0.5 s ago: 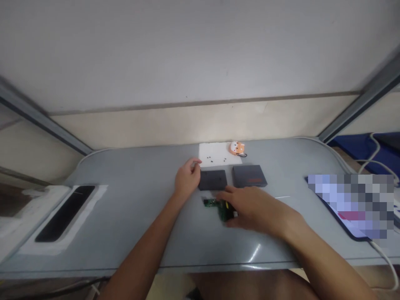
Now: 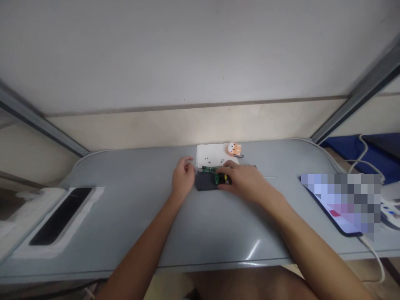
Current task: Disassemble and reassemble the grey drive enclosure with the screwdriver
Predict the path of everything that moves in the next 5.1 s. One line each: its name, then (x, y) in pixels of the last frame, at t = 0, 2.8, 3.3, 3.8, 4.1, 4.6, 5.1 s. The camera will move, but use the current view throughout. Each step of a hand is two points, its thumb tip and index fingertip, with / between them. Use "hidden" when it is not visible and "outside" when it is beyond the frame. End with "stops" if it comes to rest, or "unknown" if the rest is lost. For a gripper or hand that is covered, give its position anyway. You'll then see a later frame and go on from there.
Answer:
black and yellow screwdriver: (228, 178) hidden hidden hidden (242, 145) (241, 147) (240, 151)
left hand: (190, 166)/(194, 160) (202, 170)/(205, 167) (202, 171)/(207, 167) (208, 175)/(212, 172) (216, 184)/(220, 174) (220, 188)/(222, 173) (220, 188)/(222, 174)

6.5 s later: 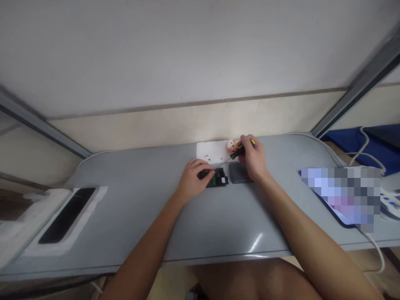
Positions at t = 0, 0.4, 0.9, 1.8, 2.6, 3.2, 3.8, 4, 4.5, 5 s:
black and yellow screwdriver: (238, 153) (237, 153) (237, 155) (234, 160) (228, 162) (223, 156) (224, 154) (227, 154) (231, 157) (229, 156)
left hand: (213, 171)/(214, 171) (212, 169)/(212, 171) (215, 177)/(215, 161) (219, 184)/(222, 173) (220, 185)/(223, 173) (220, 186)/(222, 174) (222, 184)/(220, 176) stops
right hand: (241, 133)/(242, 147) (243, 133)/(243, 147) (241, 134)/(242, 148) (232, 142)/(237, 155) (222, 146)/(229, 155) (225, 135)/(220, 146) (230, 134)/(220, 141) (222, 140)/(227, 143) (227, 137)/(233, 145) (228, 138)/(234, 143)

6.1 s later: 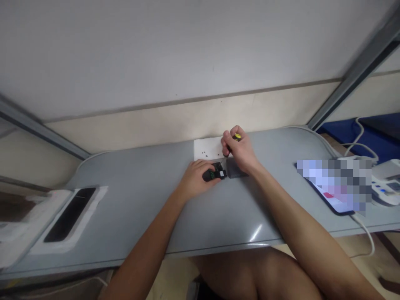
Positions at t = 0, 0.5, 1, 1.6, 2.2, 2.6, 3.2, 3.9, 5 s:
right hand: (226, 130)/(233, 138) (229, 127)/(229, 139) (225, 130)/(230, 138) (231, 124)/(229, 139) (232, 123)/(227, 138) (227, 128)/(232, 139) (229, 125)/(227, 139) (232, 124)/(226, 133) (225, 131)/(227, 135)

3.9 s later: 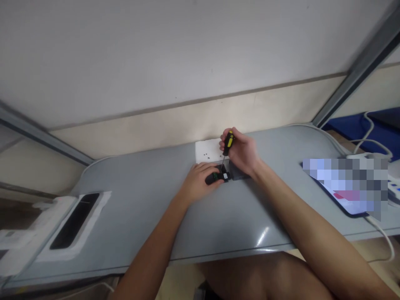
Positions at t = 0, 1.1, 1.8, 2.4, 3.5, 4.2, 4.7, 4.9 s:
black and yellow screwdriver: (227, 148) (227, 149) (230, 151) (226, 149) (232, 140) (226, 142) (222, 145) (219, 148)
left hand: (222, 180)/(221, 174) (222, 180)/(221, 174) (222, 180)/(221, 173) (222, 180)/(221, 174) (206, 163)/(208, 162) (207, 164)/(208, 164) (206, 164)/(209, 161) (194, 163)/(203, 162)
right hand: (233, 125)/(228, 134) (227, 132)/(229, 137) (232, 125)/(230, 141) (229, 129)/(223, 143) (245, 123)/(235, 132) (238, 123)/(229, 135) (233, 127)/(225, 137) (226, 131)/(221, 140)

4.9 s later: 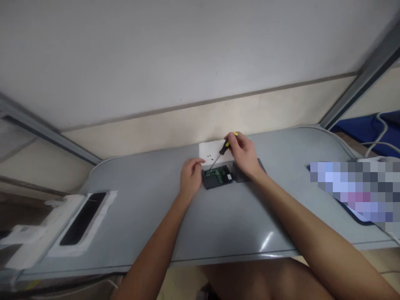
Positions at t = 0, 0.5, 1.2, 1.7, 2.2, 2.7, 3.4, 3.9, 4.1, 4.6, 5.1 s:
black and yellow screwdriver: (223, 149) (221, 152) (214, 157) (210, 154) (212, 156) (214, 156) (219, 152) (225, 149) stops
left hand: (198, 164)/(206, 163) (201, 169)/(208, 168) (204, 169)/(211, 172) (205, 168)/(211, 172) (205, 169)/(211, 171) (205, 169)/(211, 171) (206, 169)/(212, 170) (211, 168)/(211, 169) stops
right hand: (231, 133)/(225, 142) (225, 138)/(222, 146) (213, 147)/(210, 152) (207, 139)/(207, 148) (215, 143)/(212, 149) (218, 142)/(215, 149) (235, 125)/(224, 143) (246, 119)/(233, 139) (247, 119)/(234, 139) (243, 121)/(231, 140) (242, 121)/(230, 141)

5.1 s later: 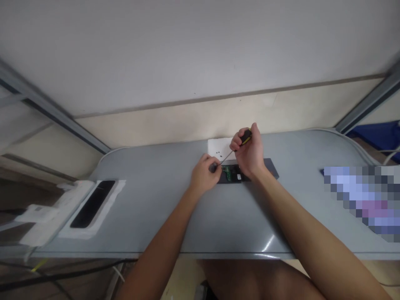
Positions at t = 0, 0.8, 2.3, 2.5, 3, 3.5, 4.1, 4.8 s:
black and yellow screwdriver: (237, 146) (233, 148) (224, 151) (224, 150) (225, 150) (227, 150) (226, 151) (230, 150)
left hand: (219, 167)/(221, 167) (211, 164)/(218, 167) stops
right hand: (259, 117)/(244, 137) (250, 121)/(239, 140) (226, 131)/(225, 144) (229, 129)/(221, 139) (231, 128)/(222, 133) (237, 126)/(228, 131) (229, 131)/(231, 141) (238, 128)/(236, 139)

